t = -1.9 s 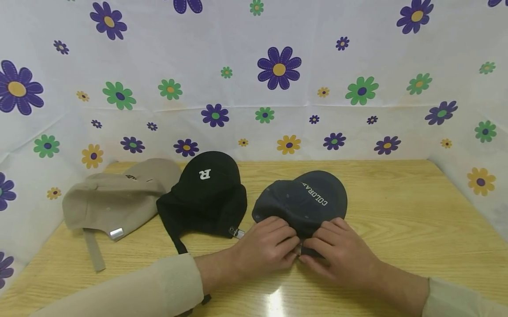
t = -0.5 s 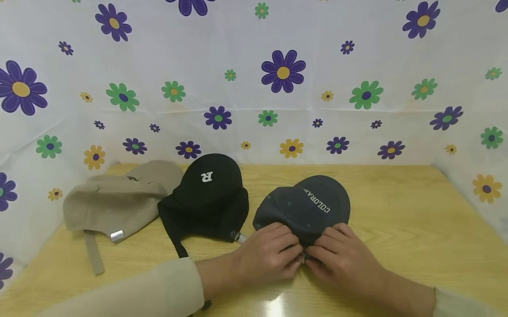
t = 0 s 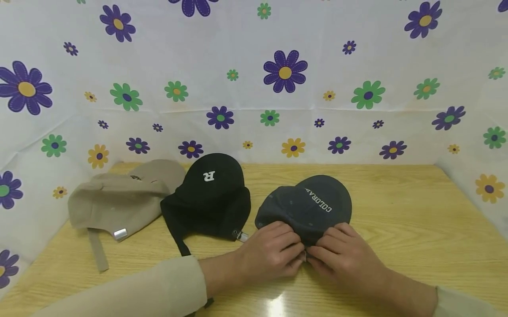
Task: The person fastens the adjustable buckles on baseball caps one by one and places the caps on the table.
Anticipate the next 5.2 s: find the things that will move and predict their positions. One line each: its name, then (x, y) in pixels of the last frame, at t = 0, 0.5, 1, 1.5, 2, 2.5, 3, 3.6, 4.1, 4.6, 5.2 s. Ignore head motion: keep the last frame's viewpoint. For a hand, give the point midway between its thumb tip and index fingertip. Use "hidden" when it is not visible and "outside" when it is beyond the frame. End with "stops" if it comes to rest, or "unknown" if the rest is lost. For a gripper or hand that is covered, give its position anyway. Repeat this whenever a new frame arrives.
left hand: (293, 245) (292, 245) (292, 245) (290, 243) (292, 245) (296, 250) (286, 241) (287, 235) (287, 235) (285, 236) (276, 241)
right hand: (296, 249) (296, 248) (296, 250) (303, 253) (295, 251) (295, 253) (299, 247) (300, 247) (301, 244) (303, 243) (309, 242)

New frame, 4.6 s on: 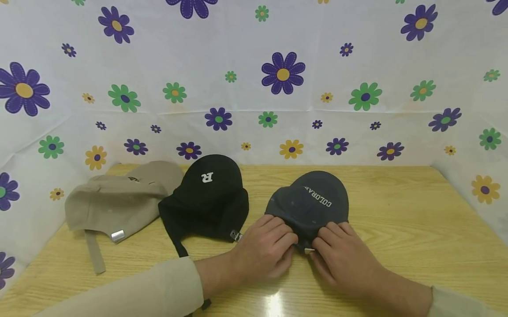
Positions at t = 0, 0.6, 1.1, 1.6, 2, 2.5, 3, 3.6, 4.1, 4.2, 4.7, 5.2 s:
navy Colorado baseball cap: (308, 204) (309, 206) (321, 207) (349, 207) (378, 202) (414, 197) (427, 194) (429, 194) stops
black baseball cap with white R: (207, 198) (207, 198) (207, 198) (207, 198) (207, 198) (207, 198) (207, 198) (206, 200) (210, 200) (211, 200) (215, 200) (221, 200)
left hand: (283, 237) (274, 242) (250, 242) (222, 240) (198, 236) (180, 234) (180, 234) (181, 234) (186, 241) (187, 241) (195, 244) (210, 246)
right hand: (301, 244) (307, 243) (322, 243) (350, 242) (377, 235) (412, 229) (429, 224) (413, 227) (395, 231) (391, 231) (371, 231) (355, 231)

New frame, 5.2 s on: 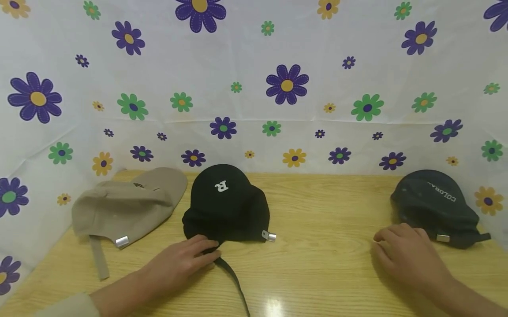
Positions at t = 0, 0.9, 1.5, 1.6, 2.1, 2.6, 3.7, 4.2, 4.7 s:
black baseball cap with white R: (225, 206) (242, 208) (255, 212) (261, 213) (280, 221) (281, 221) (284, 218) stops
left hand: (214, 253) (239, 267) (251, 277) (255, 280) (269, 289) (271, 286) (261, 263) (262, 265) (269, 293)
right hand: (358, 240) (339, 243) (331, 243) (329, 243) (320, 244) (317, 242) (308, 262) (307, 258) (307, 257)

